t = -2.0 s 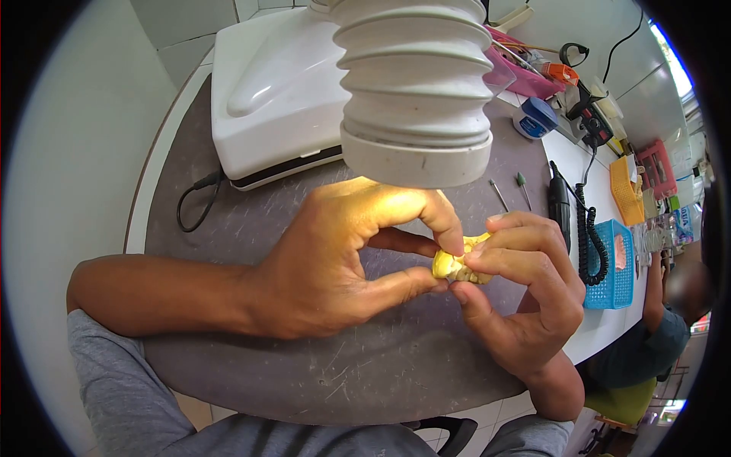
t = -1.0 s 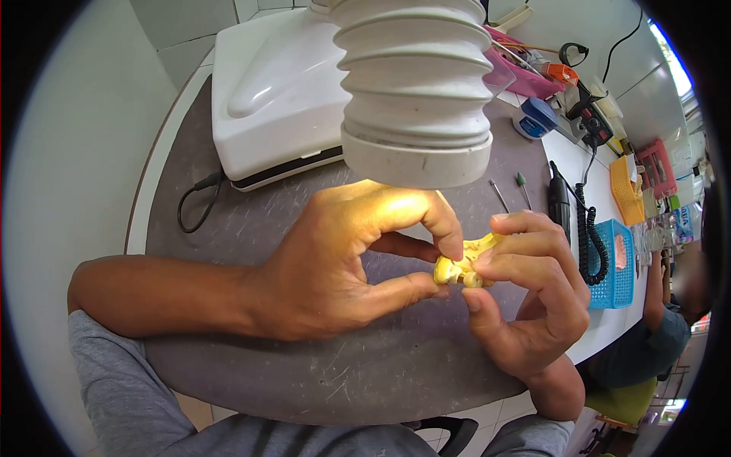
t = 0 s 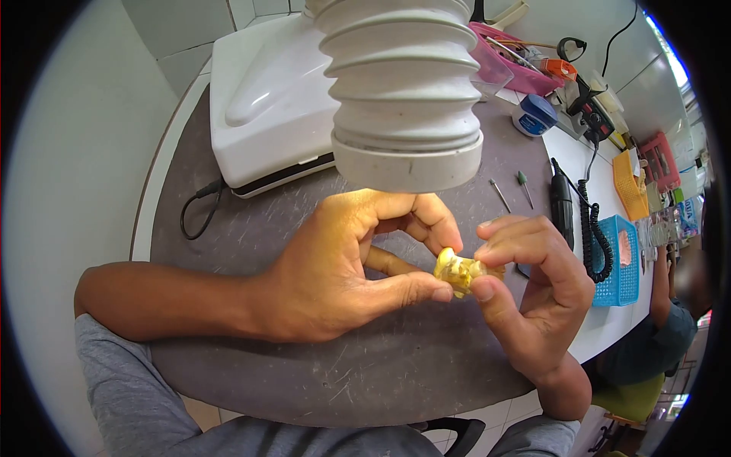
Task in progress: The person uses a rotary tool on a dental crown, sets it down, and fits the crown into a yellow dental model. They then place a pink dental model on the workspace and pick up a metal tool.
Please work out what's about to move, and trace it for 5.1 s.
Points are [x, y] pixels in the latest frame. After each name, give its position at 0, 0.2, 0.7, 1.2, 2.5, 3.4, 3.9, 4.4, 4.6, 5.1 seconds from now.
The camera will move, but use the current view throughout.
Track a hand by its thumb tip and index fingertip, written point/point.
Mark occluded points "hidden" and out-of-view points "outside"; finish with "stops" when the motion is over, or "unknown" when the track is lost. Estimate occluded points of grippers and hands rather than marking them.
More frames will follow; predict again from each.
small yellow dental model: [461, 272] [459, 271] [456, 265] [461, 262] [462, 259] [462, 259] [466, 237] stops
small tooth-colored dental crown: [453, 265] [451, 266] [463, 258] [462, 247] [455, 248] [455, 246] [441, 230] [432, 237] [440, 235] hidden
left hand: [444, 296]/[454, 247] [445, 297]/[455, 248] [447, 298]/[457, 245] [449, 284]/[446, 229] [453, 294]/[442, 233] [452, 289]/[442, 235] [452, 269]/[439, 218] [441, 259]/[444, 216] [436, 235]/[441, 224] [433, 238]/[431, 236]
right hand: [471, 281]/[489, 256] [466, 283]/[483, 259] [461, 286]/[480, 241] [444, 303]/[479, 240] [454, 284]/[470, 243] [453, 297]/[473, 244] [467, 263]/[511, 179] [479, 237]/[479, 191] [473, 238]/[473, 191] unknown

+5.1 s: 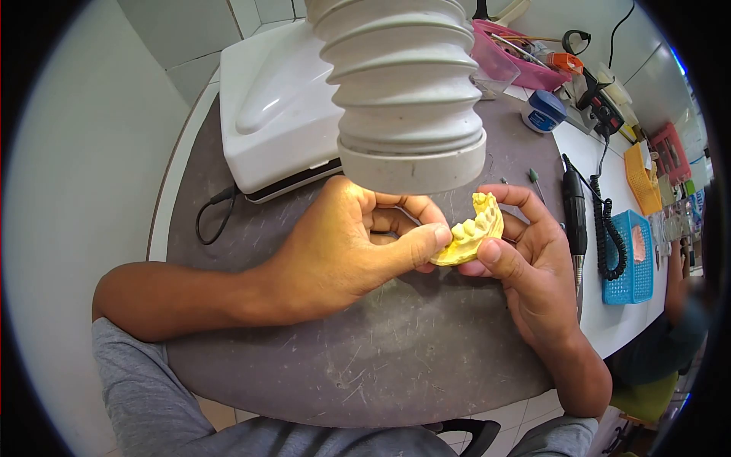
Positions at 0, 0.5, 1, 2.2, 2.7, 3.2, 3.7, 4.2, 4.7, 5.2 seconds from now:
small yellow dental model: [472, 234] [472, 235] [475, 231] [470, 234] [471, 235] [472, 235] [469, 236] [475, 226] [473, 219] [469, 244]
left hand: [443, 238]/[442, 236] [444, 245]/[442, 239] [448, 252]/[444, 236] [452, 230]/[443, 243] [449, 222]/[445, 241] [446, 230]/[444, 244] [443, 223]/[441, 247] [452, 236]/[452, 228] [438, 249]/[446, 188] [446, 234]/[456, 204]

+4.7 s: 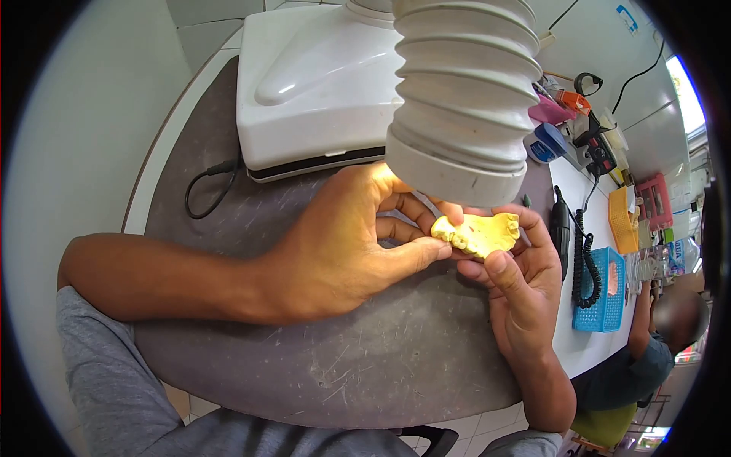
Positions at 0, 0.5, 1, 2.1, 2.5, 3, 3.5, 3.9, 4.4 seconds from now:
small yellow dental model: [480, 234] [475, 258] [468, 256] [460, 264] [461, 264] [487, 236] [467, 247] [466, 259] [465, 261]
small tooth-colored dental crown: [450, 236] hidden hidden hidden hidden hidden hidden [476, 247] [475, 250]
left hand: [444, 258]/[460, 201] [459, 245]/[467, 217] [451, 234]/[453, 190] [458, 231]/[457, 199] [450, 229]/[449, 203] [450, 220]/[449, 208] [454, 248]/[462, 211] [461, 260]/[471, 236] [466, 256]/[470, 239]
right hand: [488, 251]/[498, 208] [450, 291]/[502, 259] [444, 316]/[490, 256] [427, 332]/[473, 221] [431, 329]/[477, 217] [530, 234]/[494, 204] [523, 235]/[513, 240] [477, 254]/[474, 250] [477, 254]/[473, 253]

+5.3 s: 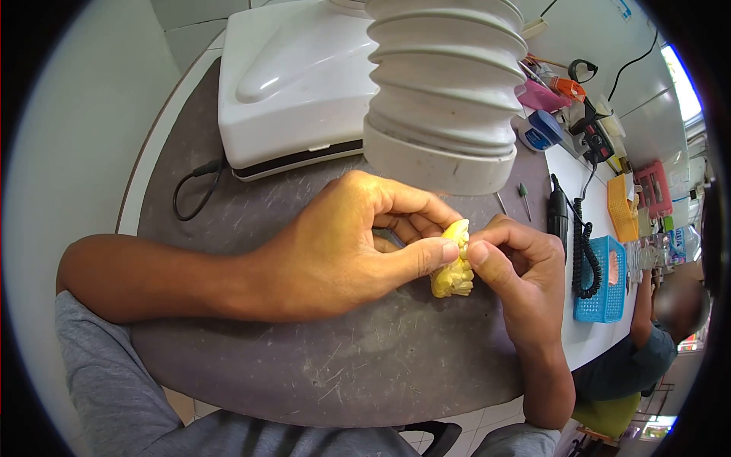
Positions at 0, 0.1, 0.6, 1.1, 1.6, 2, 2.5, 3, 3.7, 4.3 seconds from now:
small yellow dental model: [452, 263] [452, 264] [452, 265] [452, 265] [451, 266] [450, 267] [448, 268] [461, 231] [462, 238] [472, 253]
small tooth-colored dental crown: [465, 248] [463, 250] [466, 248] [463, 251] [468, 248] [465, 252] [464, 238] [463, 222] [459, 237] [455, 250]
right hand: [468, 247]/[460, 248] [465, 251]/[459, 250] [472, 246]/[463, 248] [465, 250]/[459, 252] [476, 246]/[466, 248] [468, 251]/[461, 250] [462, 261]/[461, 259] [464, 266]/[497, 219] [460, 269]/[478, 225] [458, 281]/[485, 236]

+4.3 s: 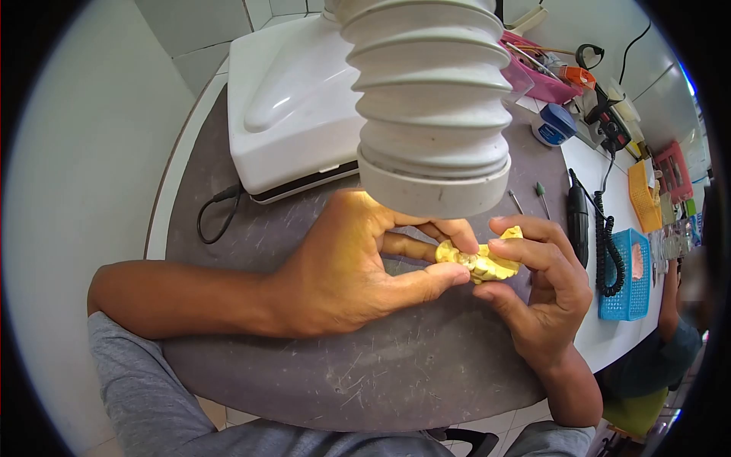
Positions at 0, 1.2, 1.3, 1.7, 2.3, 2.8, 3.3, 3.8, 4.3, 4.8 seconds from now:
small yellow dental model: [484, 260] [461, 255] [469, 255] [469, 255] [469, 255] [469, 255] [493, 213] [493, 226] hidden hidden
large yellow full-arch dental model: hidden hidden hidden hidden hidden [669, 225] [559, 251] [513, 223] [501, 226] [495, 227]
small tooth-colored dental crown: [465, 259] [452, 239] [452, 236] [469, 247] [459, 227] [457, 220] [475, 259] [474, 246] [477, 253] [478, 253]
left hand: [452, 277]/[467, 245] [449, 253]/[456, 233] [451, 249]/[456, 231] [469, 253]/[470, 241] [458, 234]/[468, 223] [456, 233]/[460, 221] [475, 268]/[479, 257] [468, 252]/[476, 244] [472, 259]/[473, 245] [475, 259]/[469, 244]
right hand: [472, 289]/[496, 244] [480, 279]/[497, 254] [516, 273]/[543, 240] [634, 258]/[635, 249] [630, 256]/[634, 235] [672, 245]/[672, 240] [590, 269]/[559, 207] [515, 264]/[522, 181] [501, 269]/[506, 196] [492, 268]/[505, 202]

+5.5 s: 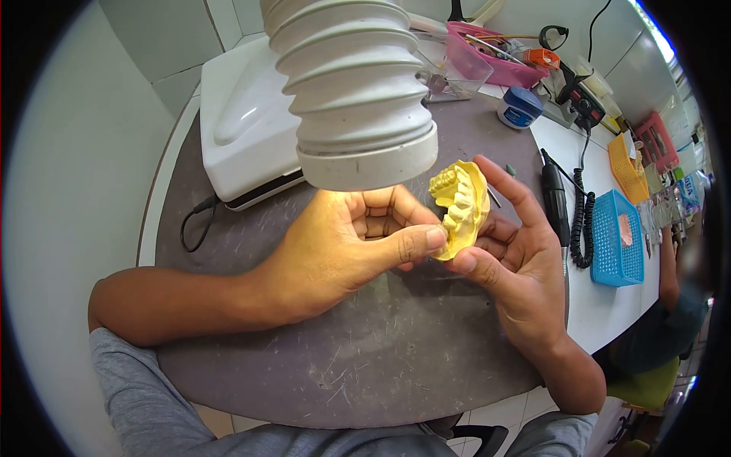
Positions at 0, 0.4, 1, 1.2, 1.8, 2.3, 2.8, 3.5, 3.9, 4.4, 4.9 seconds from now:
large yellow full-arch dental model: [461, 208] [464, 210] [461, 208] [461, 209] [460, 211] [468, 217] [447, 225] [434, 270] stops
small tooth-colored dental crown: [444, 232] [445, 234] [441, 237] [442, 231] [442, 232] [434, 245] [443, 248] [454, 252] stops
left hand: [439, 238]/[434, 236] [441, 239]/[434, 239] [438, 246]/[434, 235] [438, 243]/[434, 234] [438, 241]/[433, 236] [436, 280]/[434, 234] [423, 259]/[425, 196] [427, 267]/[446, 218] stops
right hand: [454, 259]/[477, 167] [455, 260]/[478, 167] [452, 260]/[477, 167] [452, 260]/[477, 166] [449, 261]/[475, 167] [454, 258]/[487, 183] [450, 269]/[483, 232] [455, 256]/[451, 257] stops

